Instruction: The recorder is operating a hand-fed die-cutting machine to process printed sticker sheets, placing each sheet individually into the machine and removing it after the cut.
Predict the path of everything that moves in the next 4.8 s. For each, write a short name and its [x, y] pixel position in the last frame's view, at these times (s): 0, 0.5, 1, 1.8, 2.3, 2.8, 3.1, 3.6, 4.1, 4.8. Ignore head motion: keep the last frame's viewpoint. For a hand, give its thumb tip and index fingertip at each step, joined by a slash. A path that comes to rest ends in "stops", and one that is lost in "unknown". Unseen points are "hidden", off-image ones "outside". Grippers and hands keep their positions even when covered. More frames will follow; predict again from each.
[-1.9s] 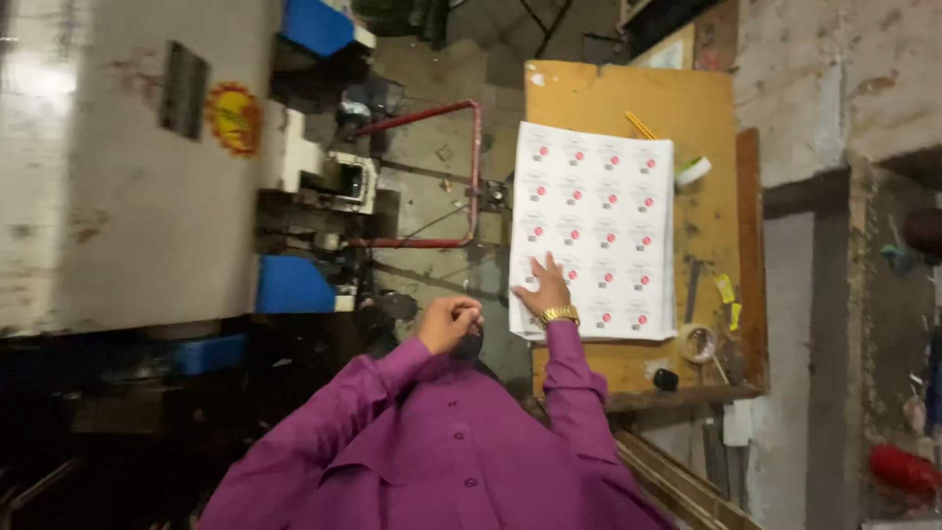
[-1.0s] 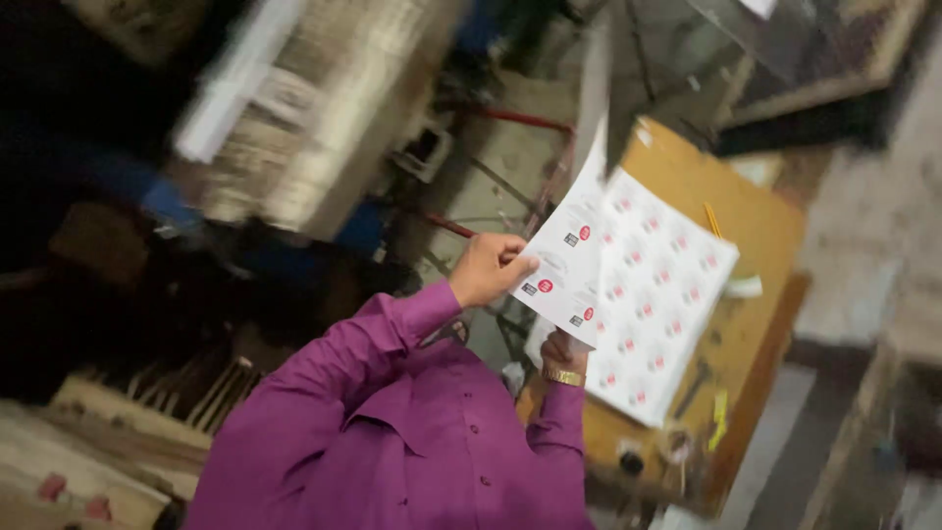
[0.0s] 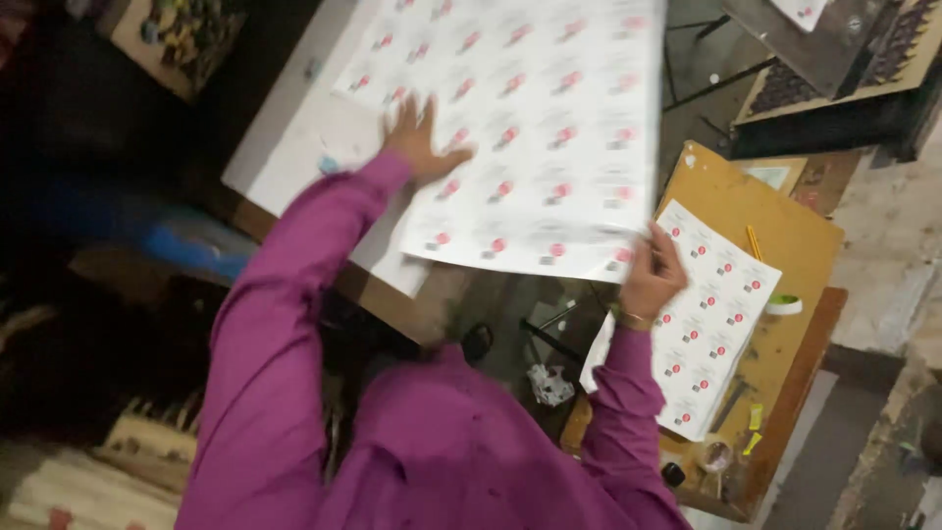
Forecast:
printed sticker sheet: [548, 125] [748, 308] [695, 346] [531, 155] [442, 131] hidden hidden hidden [442, 178] [442, 178]
printed sticker sheet: [699, 321] [699, 321] [699, 321] [699, 321] [699, 321] [699, 321] [699, 321] [651, 307] [579, 199] [457, 124]
right hand: [644, 248]/[653, 229] [802, 413]/[815, 402] [711, 440]/[729, 428] [577, 267]/[581, 244] [513, 248]/[520, 225] [599, 377]/[633, 357] [621, 381]/[641, 361] [710, 443]/[726, 436] [645, 317]/[641, 294] [563, 270]/[571, 250]

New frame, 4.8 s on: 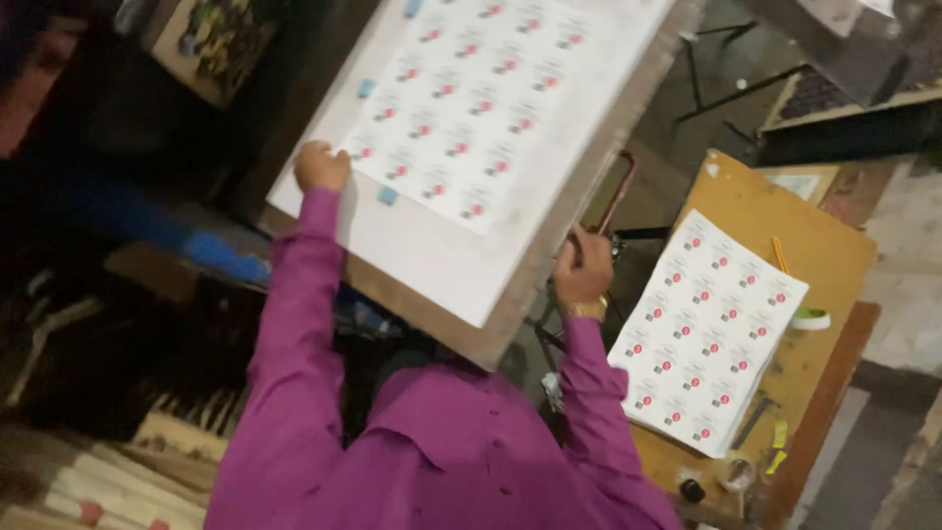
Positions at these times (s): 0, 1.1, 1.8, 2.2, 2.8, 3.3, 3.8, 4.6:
printed sticker sheet: [704, 333] [728, 344] [538, 153] [486, 123] hidden hidden hidden hidden
printed sticker sheet: hidden hidden [696, 327] [696, 327] [696, 327] [700, 334] [688, 316] [482, 119]
left hand: [346, 158]/[330, 151] [659, 379]/[661, 373] [429, 218]/[431, 228] [371, 151]/[362, 151] [520, 316]/[523, 313] [624, 392]/[619, 381] [653, 355]/[658, 336] [355, 149]/[349, 151]
right hand: [568, 250]/[576, 229] [703, 412]/[719, 403] [600, 271]/[599, 246] [529, 215]/[542, 194] [603, 349]/[642, 327] [624, 359]/[644, 342] [675, 407]/[675, 389] [500, 220]/[516, 199]

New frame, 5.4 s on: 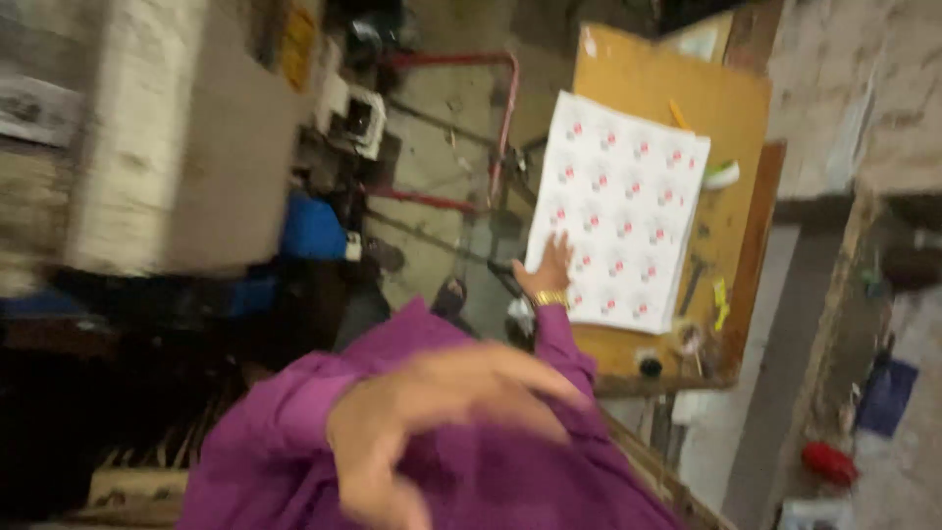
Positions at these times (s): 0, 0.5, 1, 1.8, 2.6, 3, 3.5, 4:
printed sticker sheet: [618, 213] [608, 193] [589, 201] [298, 47] hidden hidden hidden hidden
printed sticker sheet: hidden hidden hidden [606, 202] [606, 202] [597, 189] [538, 191] [331, 25]
left hand: [429, 503]/[500, 389] [542, 273]/[535, 285] [546, 255]/[552, 246] [147, 140]/[133, 141] [505, 287]/[507, 286] [552, 273]/[556, 270] [496, 262]/[498, 255] [166, 135]/[163, 140]
right hand: [518, 265]/[556, 232] [543, 247]/[559, 220] [593, 300]/[593, 282] [353, 159]/[359, 124] [527, 263]/[547, 231] [615, 277]/[634, 259] [577, 272]/[571, 264] [375, 150]/[381, 118]

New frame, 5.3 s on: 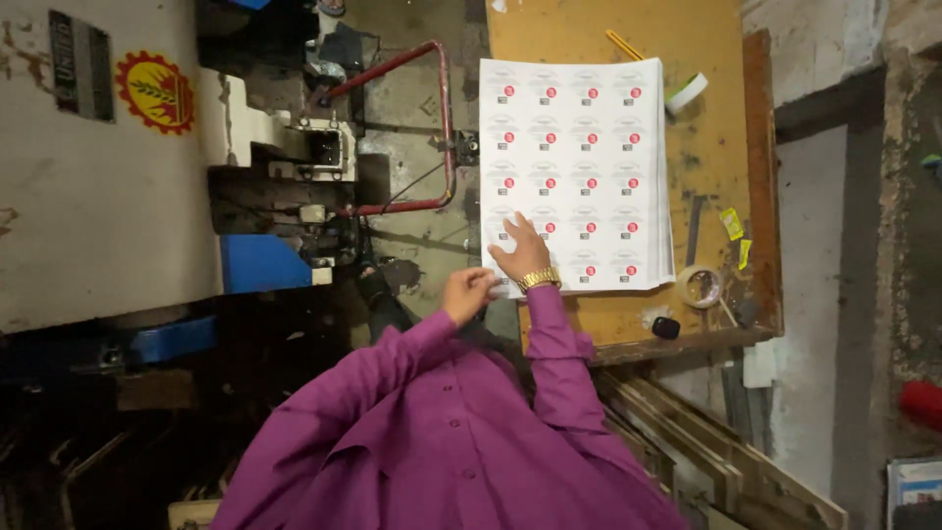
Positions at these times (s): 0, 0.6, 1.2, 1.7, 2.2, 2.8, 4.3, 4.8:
printed sticker sheet: [571, 177] [541, 176] [212, 50] [412, 52] [525, 161] [509, 155] outside outside
left hand: [491, 279]/[497, 276] [466, 235]/[473, 218] [125, 183]/[135, 194] [244, 277]/[249, 261] [404, 257]/[406, 257] [418, 216]/[425, 218] [127, 263]/[142, 259] [506, 280]/[503, 274]
right hand: [491, 248]/[506, 219] [566, 276]/[562, 254] [309, 145]/[302, 119] [490, 169]/[508, 137] [578, 253]/[594, 230] [561, 250]/[569, 243] [467, 234]/[489, 196] [509, 247]/[523, 216]

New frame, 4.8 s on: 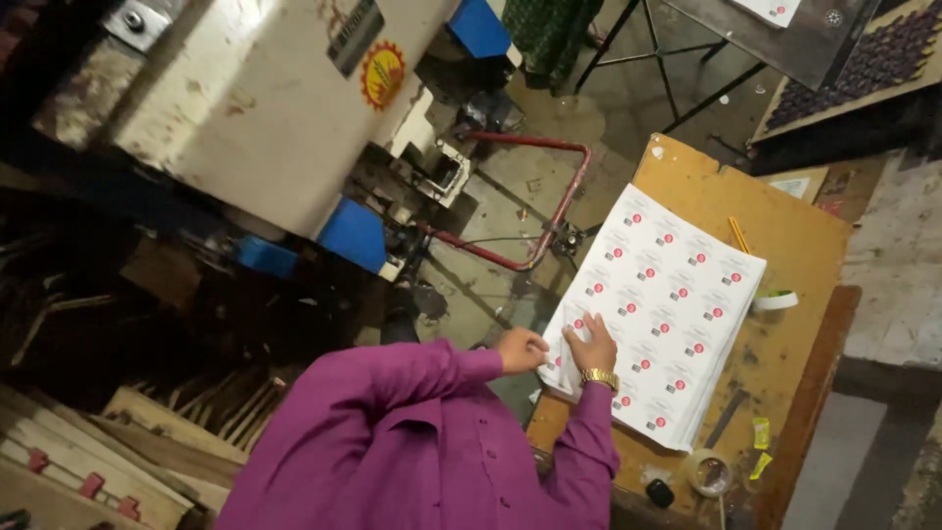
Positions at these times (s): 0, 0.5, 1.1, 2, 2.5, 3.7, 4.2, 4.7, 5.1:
printed sticker sheet: [655, 317] [651, 297] [408, 88] outside stops
printed sticker sheet: hidden hidden [644, 300] [644, 300] [644, 300] [408, 62] [547, 147] [606, 302] [612, 291]
left hand: [546, 356]/[545, 350] [576, 318]/[584, 306] [323, 156]/[330, 166] [224, 105]/[221, 103] [491, 350]/[495, 343] [295, 136]/[303, 150] [348, 198]/[342, 173] [487, 304]/[477, 302] [514, 307]/[516, 310]
right hand: [562, 329]/[586, 312] [654, 394]/[673, 389] [494, 216]/[501, 194] [465, 188]/[468, 160] [542, 327]/[572, 300] [447, 182]/[453, 160] [559, 258]/[588, 244] [626, 385]/[643, 377] [626, 379]/[645, 373]

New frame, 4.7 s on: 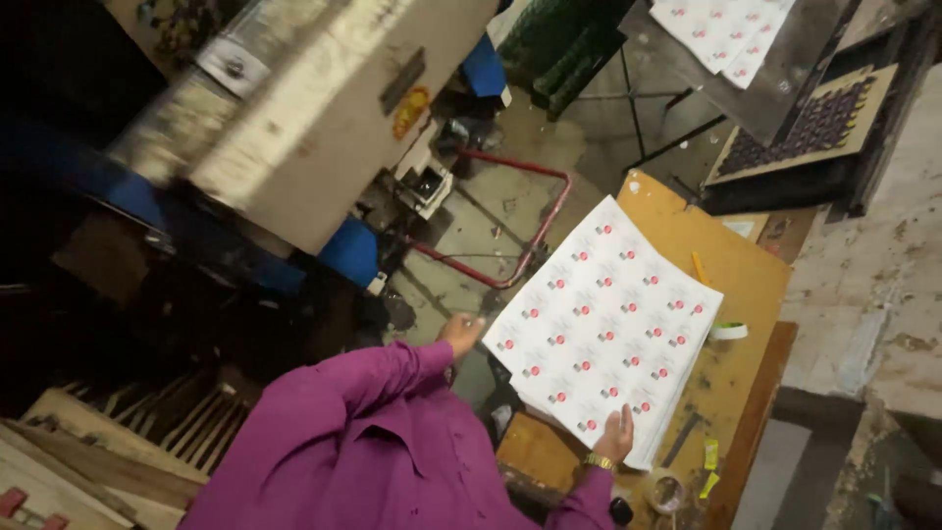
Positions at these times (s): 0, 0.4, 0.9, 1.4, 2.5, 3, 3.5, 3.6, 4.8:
printed sticker sheet: [596, 324] [609, 314] [576, 290] [418, 29] hidden hidden outside stops
printed sticker sheet: [633, 328] [633, 328] [633, 328] [633, 328] [633, 328] [619, 311] [576, 282] [555, 203] outside
left hand: [484, 318]/[472, 315] [510, 323]/[512, 326] [545, 282]/[551, 287] [314, 113]/[314, 123] [488, 325]/[490, 321] [551, 339]/[553, 341] [542, 279]/[549, 275] [461, 225]/[463, 228] [269, 122]/[283, 132]
right hand: [611, 406]/[626, 399] [614, 400]/[631, 395] [561, 363]/[560, 359] [484, 180]/[493, 159] [524, 334]/[557, 313] [581, 346]/[593, 335] [567, 352]/[550, 350] [546, 306]/[539, 294] [518, 297]/[553, 280]

